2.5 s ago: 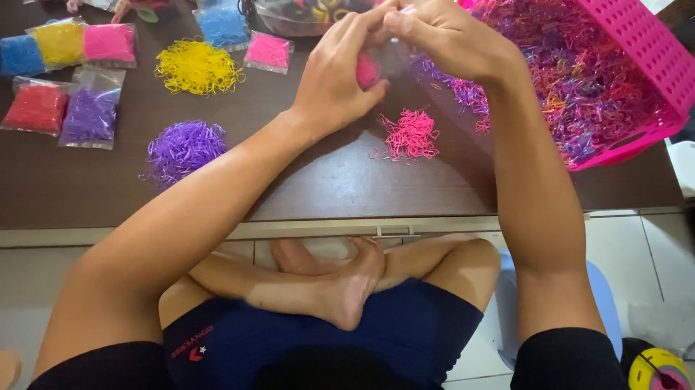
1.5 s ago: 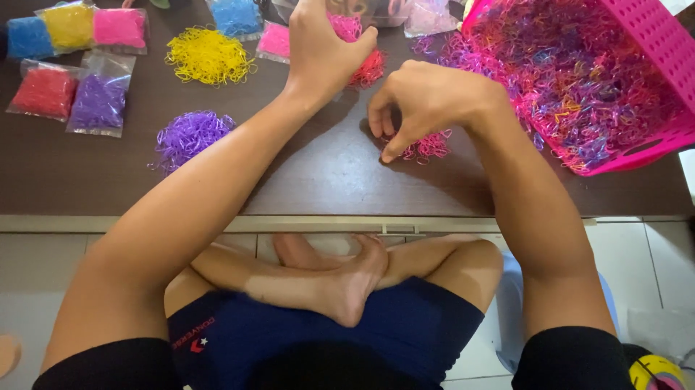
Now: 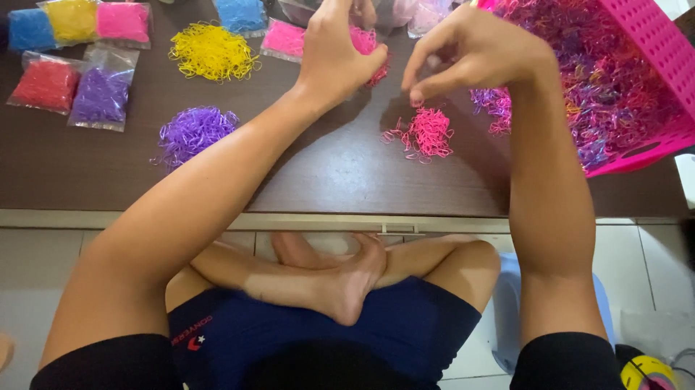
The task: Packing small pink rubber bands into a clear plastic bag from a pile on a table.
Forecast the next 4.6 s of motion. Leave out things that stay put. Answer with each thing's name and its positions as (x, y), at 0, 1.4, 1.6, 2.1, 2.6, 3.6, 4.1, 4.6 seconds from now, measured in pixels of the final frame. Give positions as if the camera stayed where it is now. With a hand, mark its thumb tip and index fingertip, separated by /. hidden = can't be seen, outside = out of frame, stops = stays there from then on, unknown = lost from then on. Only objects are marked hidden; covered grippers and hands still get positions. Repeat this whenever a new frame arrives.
clear plastic bag of pink rubber bands: (365, 35) (393, 48) (391, 52) (391, 59) (391, 56) (391, 49) (390, 57) (340, 18)
left hand: (378, 46)/(367, 17) (393, 77)/(397, 0) (394, 85)/(407, 4) (394, 87)/(410, 10) (392, 84)/(401, 14) (391, 80)/(399, 7) (395, 86)/(410, 13) (367, 25)/(347, 7)
right hand: (419, 100)/(411, 88) (437, 28)/(420, 24) (421, 73)/(402, 69) (413, 45)/(387, 62) (417, 33)/(393, 35) (428, 6)/(410, 12) (409, 30)/(389, 47) (411, 65)/(399, 54)

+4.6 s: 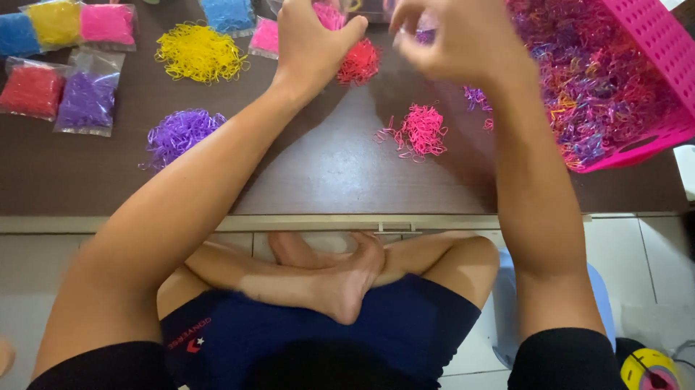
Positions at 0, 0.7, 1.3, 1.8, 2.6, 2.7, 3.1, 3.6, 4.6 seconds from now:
clear plastic bag of pink rubber bands: (331, 13) (340, 21) (379, 37) (376, 75) (376, 91) (377, 92) (376, 94) (379, 98) (384, 112)
small pile of pink rubber bands: (420, 130) (386, 130) (404, 131) (422, 127) (408, 113) stops
left hand: (359, 19)/(338, 1) (362, 33)/outside (386, 76)/outside (374, 107)/(377, 39) (372, 129)/(382, 57) (373, 128)/(381, 57) (374, 130)/(380, 58) (377, 133)/(383, 62) (373, 143)/(395, 69)
right hand: (404, 59)/(392, 48) (400, 125)/(396, 116) (377, 149)/(384, 128) (408, 121)/(411, 119) (444, 113)/(440, 104) (404, 173)/(409, 155) (390, 205)/(410, 181) (379, 199)/(382, 195) (441, 120)/(444, 128)

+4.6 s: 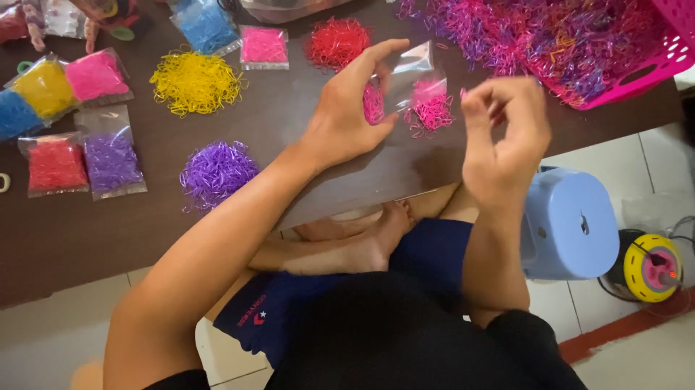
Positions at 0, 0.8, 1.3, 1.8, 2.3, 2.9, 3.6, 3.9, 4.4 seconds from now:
clear plastic bag of pink rubber bands: (395, 89) (393, 103) (392, 105) (351, 49) (347, 46) (358, 51) (388, 90) (388, 93) (385, 83)
left hand: (387, 119)/(403, 44) (390, 130)/(410, 55) (392, 133)/(411, 66) (377, 80)/(359, 9) (371, 74)/(349, 4) (376, 85)/(364, 16) (383, 120)/(403, 52) (383, 124)/(404, 56) (383, 114)/(397, 45)
right hand: (460, 97)/(464, 104) (401, 123)/(391, 101) (397, 123)/(386, 100) (478, 121)/(474, 101) (449, 129)/(451, 98) (461, 113)/(460, 107) (469, 85)/(471, 83) (448, 82)/(444, 70) (465, 133)/(469, 115)

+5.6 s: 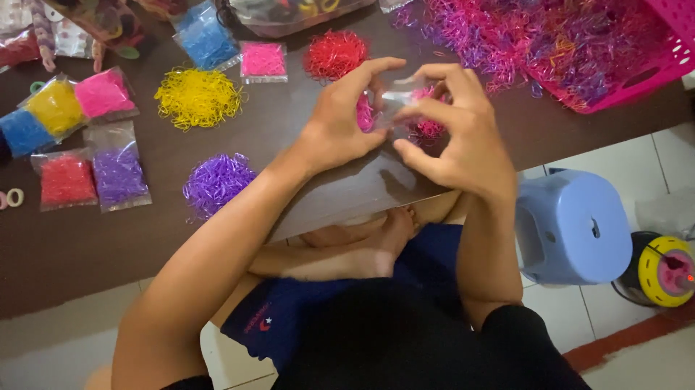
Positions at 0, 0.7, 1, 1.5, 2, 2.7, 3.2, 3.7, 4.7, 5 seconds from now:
clear plastic bag of pink rubber bands: (387, 106) (412, 112) (415, 114) (409, 115) (411, 115) (411, 114) (417, 114) (381, 72) (380, 77) (390, 94)
left hand: (380, 135)/(399, 66) (393, 112)/(401, 76) (393, 117)/(400, 90) (397, 124)/(401, 86) (399, 133)/(404, 86) (398, 131)/(403, 84) (415, 157)/(421, 75) (382, 105)/(381, 38) (382, 109)/(379, 43) (386, 126)/(392, 64)
right hand: (401, 144)/(399, 120) (440, 111)/(412, 101) (434, 122)/(415, 102) (434, 118)/(411, 105) (424, 130)/(412, 130) (424, 129)/(410, 122) (434, 116)/(410, 109) (466, 116)/(469, 84) (451, 123)/(453, 121) (455, 111)/(456, 114)

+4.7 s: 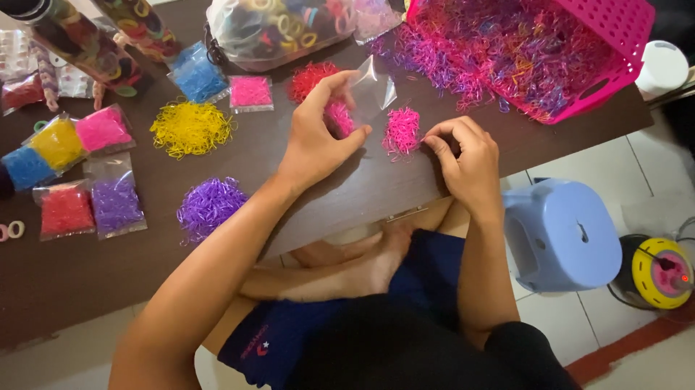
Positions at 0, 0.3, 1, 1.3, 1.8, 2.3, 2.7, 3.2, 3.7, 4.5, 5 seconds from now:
clear plastic bag of pink rubber bands: (358, 102) (370, 117) (379, 129) (380, 132) (382, 134) (378, 146) (378, 140) (374, 134) (376, 138) stops
left hand: (362, 130)/(355, 73) (369, 146)/(368, 90) (371, 156)/(381, 104) (371, 158)/(384, 104) (370, 162)/(389, 108) (371, 169)/(391, 111) (372, 164)/(388, 109) (371, 150)/(385, 100) (368, 150)/(390, 107) (366, 154)/(394, 109) (366, 152)/(389, 100)
right hand: (428, 140)/(430, 137) (431, 128)/(432, 131) (417, 113)/(411, 113) (396, 160)/(403, 143) (404, 166)/(412, 130) (371, 174)/(367, 131) (386, 156)/(381, 131) (416, 138)/(409, 119) (389, 140)/(391, 164) (390, 138)/(382, 161) (410, 131)/(388, 123)

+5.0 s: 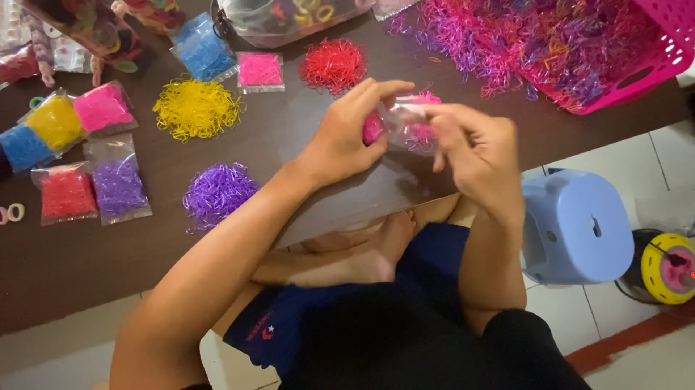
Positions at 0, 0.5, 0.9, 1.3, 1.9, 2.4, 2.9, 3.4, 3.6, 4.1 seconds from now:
clear plastic bag of pink rubber bands: (395, 125) (358, 79) (358, 79) (355, 75) (353, 73) (382, 105) (385, 112) (386, 124) (387, 132) (360, 87)
left hand: (379, 137)/(410, 82) (368, 110)/(364, 43) (368, 109)/(365, 41) (366, 108)/(359, 40) (364, 105)/(358, 40) (371, 128)/(391, 73) (375, 132)/(396, 78) (380, 148)/(404, 90) (390, 156)/(410, 99) (365, 119)/(366, 54)
right hand: (434, 117)/(408, 108) (428, 150)/(444, 121) (434, 135)/(437, 129) (443, 129)/(444, 129) (430, 132)/(436, 127) (447, 107)/(452, 104) (415, 102)/(419, 87) (395, 161)/(391, 127) (375, 158)/(376, 140) (467, 93)/(456, 73)

